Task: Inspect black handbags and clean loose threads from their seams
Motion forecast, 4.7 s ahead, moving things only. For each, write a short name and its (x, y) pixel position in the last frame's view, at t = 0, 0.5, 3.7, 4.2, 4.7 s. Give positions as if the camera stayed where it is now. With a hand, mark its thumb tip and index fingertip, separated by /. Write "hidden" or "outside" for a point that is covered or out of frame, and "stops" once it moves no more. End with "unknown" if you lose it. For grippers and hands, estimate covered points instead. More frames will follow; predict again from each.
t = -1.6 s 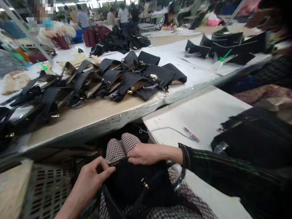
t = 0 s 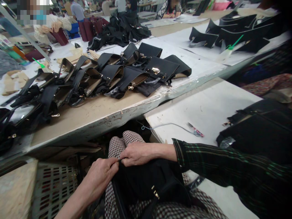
black handbag: (148, 186) (146, 186) hidden hidden (115, 206)
left hand: (118, 163)/(118, 173) (115, 167)/(110, 179) unknown

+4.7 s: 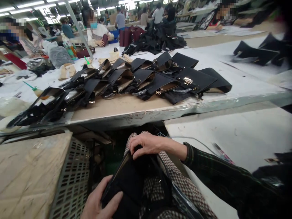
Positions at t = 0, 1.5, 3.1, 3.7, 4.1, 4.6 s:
black handbag: (137, 186) (140, 184) (137, 182) (135, 188) (136, 187) (143, 169)
right hand: (134, 160)/(134, 156) (138, 158)/(138, 158) (132, 151)/(136, 151) (133, 154)/(131, 154) (132, 157)/(131, 157) (151, 166)/(146, 133)

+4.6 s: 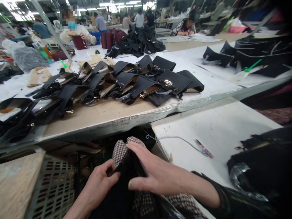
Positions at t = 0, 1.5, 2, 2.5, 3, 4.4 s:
black handbag: (125, 190) (148, 183) (148, 182) (148, 183) (147, 180) (150, 181)
left hand: (120, 172)/(114, 178) (137, 170)/(141, 165) (142, 167)/(145, 163) (140, 172)/(138, 175) (139, 159)/(137, 165) (140, 157)/(132, 163)
right hand: (132, 188)/(127, 145) (159, 169)/(151, 161) (158, 170)/(154, 166) (157, 171)/(151, 163) (154, 163)/(156, 163) (158, 159)/(155, 163)

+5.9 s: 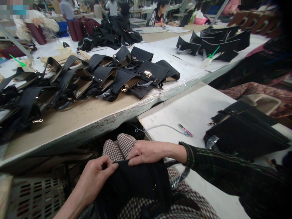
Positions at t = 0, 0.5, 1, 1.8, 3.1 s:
left hand: (117, 163)/(109, 173) (121, 166)/(120, 169) (107, 175)/(110, 175) (108, 175)/(108, 170) (106, 173)/(107, 182)
right hand: (132, 165)/(141, 164) (125, 165)/(132, 163) (124, 165)/(133, 164) (113, 173)/(120, 172) (113, 173)/(117, 176)

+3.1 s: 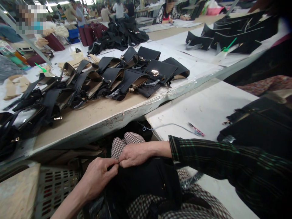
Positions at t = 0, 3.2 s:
left hand: (117, 164)/(119, 173) (117, 187)/(121, 185)
right hand: (124, 165)/(127, 168) (165, 160)/(154, 148)

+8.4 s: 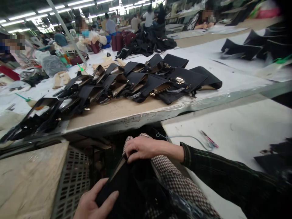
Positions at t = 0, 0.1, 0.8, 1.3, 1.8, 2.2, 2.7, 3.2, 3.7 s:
black handbag: (135, 189) (131, 190) (126, 196) (127, 196) (129, 196) (130, 195) (130, 191) (130, 189) (129, 193)
left hand: (118, 192)/(116, 185) (115, 191)/(114, 183) (104, 194)/(105, 188) (104, 196)/(103, 193) (106, 198)/(109, 196) (108, 192)/(106, 201) (109, 186)/(108, 184) (113, 179)/(114, 176) (111, 179)/(113, 191)
right hand: (129, 163)/(130, 160) (126, 163)/(128, 161) (122, 162)/(127, 161) (128, 170)/(130, 167) (125, 166)/(129, 164) (123, 161)/(127, 160) (125, 159)/(131, 158) stops

